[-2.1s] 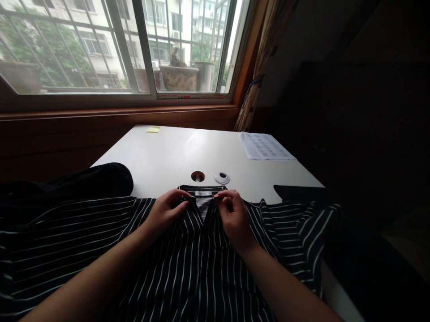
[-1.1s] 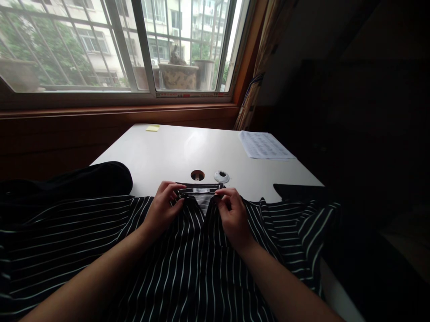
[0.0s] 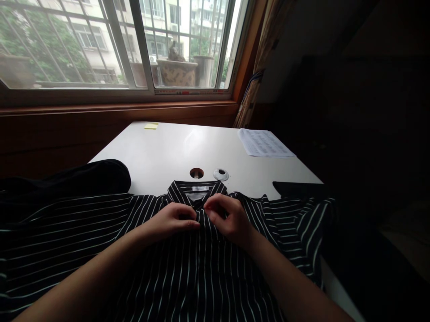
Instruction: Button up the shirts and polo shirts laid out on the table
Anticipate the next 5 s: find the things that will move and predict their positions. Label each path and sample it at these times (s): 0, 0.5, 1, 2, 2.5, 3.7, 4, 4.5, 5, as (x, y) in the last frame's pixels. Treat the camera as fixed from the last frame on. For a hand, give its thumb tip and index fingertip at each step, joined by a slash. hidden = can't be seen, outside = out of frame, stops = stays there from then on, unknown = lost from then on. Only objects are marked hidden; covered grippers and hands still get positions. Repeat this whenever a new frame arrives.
left hand: (200, 225)/(196, 227) (198, 217)/(194, 220) (198, 218)/(195, 220) (198, 218)/(196, 221) (191, 218)/(200, 214) (192, 217)/(199, 218) (193, 217)/(200, 218) (196, 223)/(201, 219) (195, 217)/(200, 206)
right hand: (209, 211)/(206, 211) (201, 223)/(202, 224) (203, 223)/(204, 223) (203, 218)/(193, 212) (205, 212)/(202, 211) (210, 206)/(208, 205) (210, 206)/(207, 206) (208, 207)/(207, 207) (207, 209)/(205, 209)

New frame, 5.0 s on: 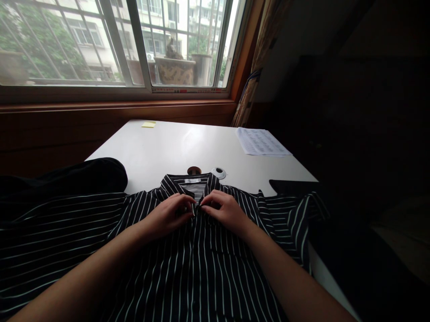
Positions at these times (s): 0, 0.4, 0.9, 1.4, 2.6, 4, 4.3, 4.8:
left hand: (192, 215)/(197, 205) (186, 218)/(201, 221) (186, 212)/(193, 213) (190, 211)/(198, 203) (186, 206)/(193, 196) (182, 203)/(190, 196) (189, 225)/(195, 221) (190, 237)/(191, 239)
right hand: (203, 208)/(202, 207) (203, 208)/(202, 207) (205, 206)/(205, 207) (204, 207)/(204, 208) (205, 210)/(206, 209) (200, 235)/(199, 239) stops

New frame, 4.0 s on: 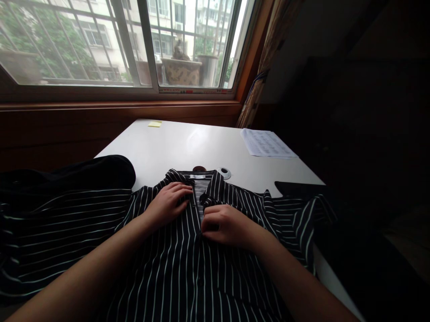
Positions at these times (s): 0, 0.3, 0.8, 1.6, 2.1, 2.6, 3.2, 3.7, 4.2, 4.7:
left hand: (188, 201)/(196, 194) (195, 222)/(202, 219) (196, 234)/(197, 236) (195, 228)/(192, 230) (194, 230)/(191, 231) (194, 232)/(196, 232) (194, 233)/(194, 231) (195, 233)/(192, 232) (197, 230)/(196, 229) (196, 230)/(192, 230)
right hand: (206, 233)/(205, 237) (206, 231)/(204, 235) (205, 230)/(204, 234) (201, 226)/(197, 222) (200, 228)/(197, 229) (203, 229)/(199, 229) (204, 227)/(200, 230) (203, 224)/(201, 229) (203, 227)/(197, 219) (201, 229)/(199, 226)

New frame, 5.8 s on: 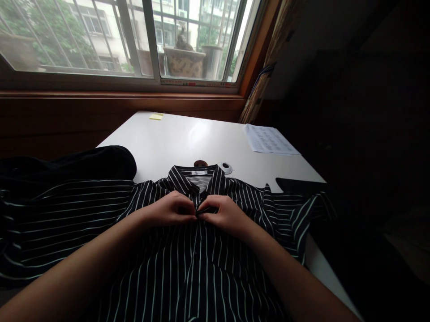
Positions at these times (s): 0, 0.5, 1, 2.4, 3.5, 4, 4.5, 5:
right hand: (201, 216)/(198, 214) (203, 217)/(198, 217) (205, 212)/(199, 217) (203, 219)/(196, 223) (204, 216)/(198, 215) stops

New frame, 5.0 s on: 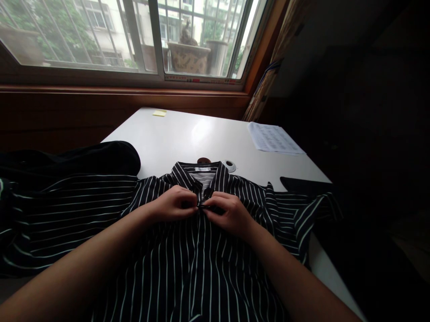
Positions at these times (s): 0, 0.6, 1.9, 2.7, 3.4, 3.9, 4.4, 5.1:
black shirt with white stripes: (201, 246) (201, 245) (202, 246) (202, 247) (202, 247) (201, 247) (204, 241) (206, 227)
left hand: (198, 210)/(191, 213) (199, 208)/(191, 210) (199, 210)/(191, 211) (200, 211)/(193, 213) (200, 212)/(192, 214) (199, 208)/(191, 211) (199, 202)/(194, 203) (199, 191)/(209, 180)
right hand: (205, 210)/(203, 210) (217, 200)/(213, 202) (213, 218)/(211, 217) (213, 219)/(213, 218) (211, 218)/(212, 215) (211, 212)/(213, 210) (218, 194)/(217, 192) (216, 173)/(219, 172)

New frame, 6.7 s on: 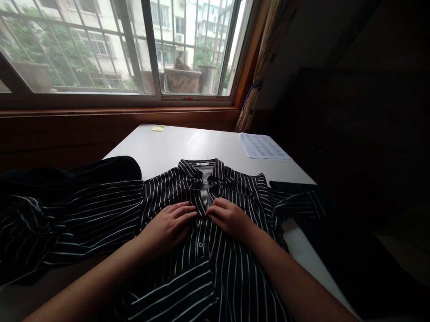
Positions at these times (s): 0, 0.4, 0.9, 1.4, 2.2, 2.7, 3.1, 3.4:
left hand: (186, 227)/(200, 215) (194, 224)/(203, 210) (190, 225)/(192, 225) (190, 234)/(194, 229) (187, 230)/(189, 230) (188, 232)/(193, 228) (186, 234)/(192, 232) (187, 236)/(192, 233)
right hand: (209, 215)/(207, 215) (206, 221)/(204, 220) (206, 229)/(202, 228) (204, 235)/(200, 233) stops

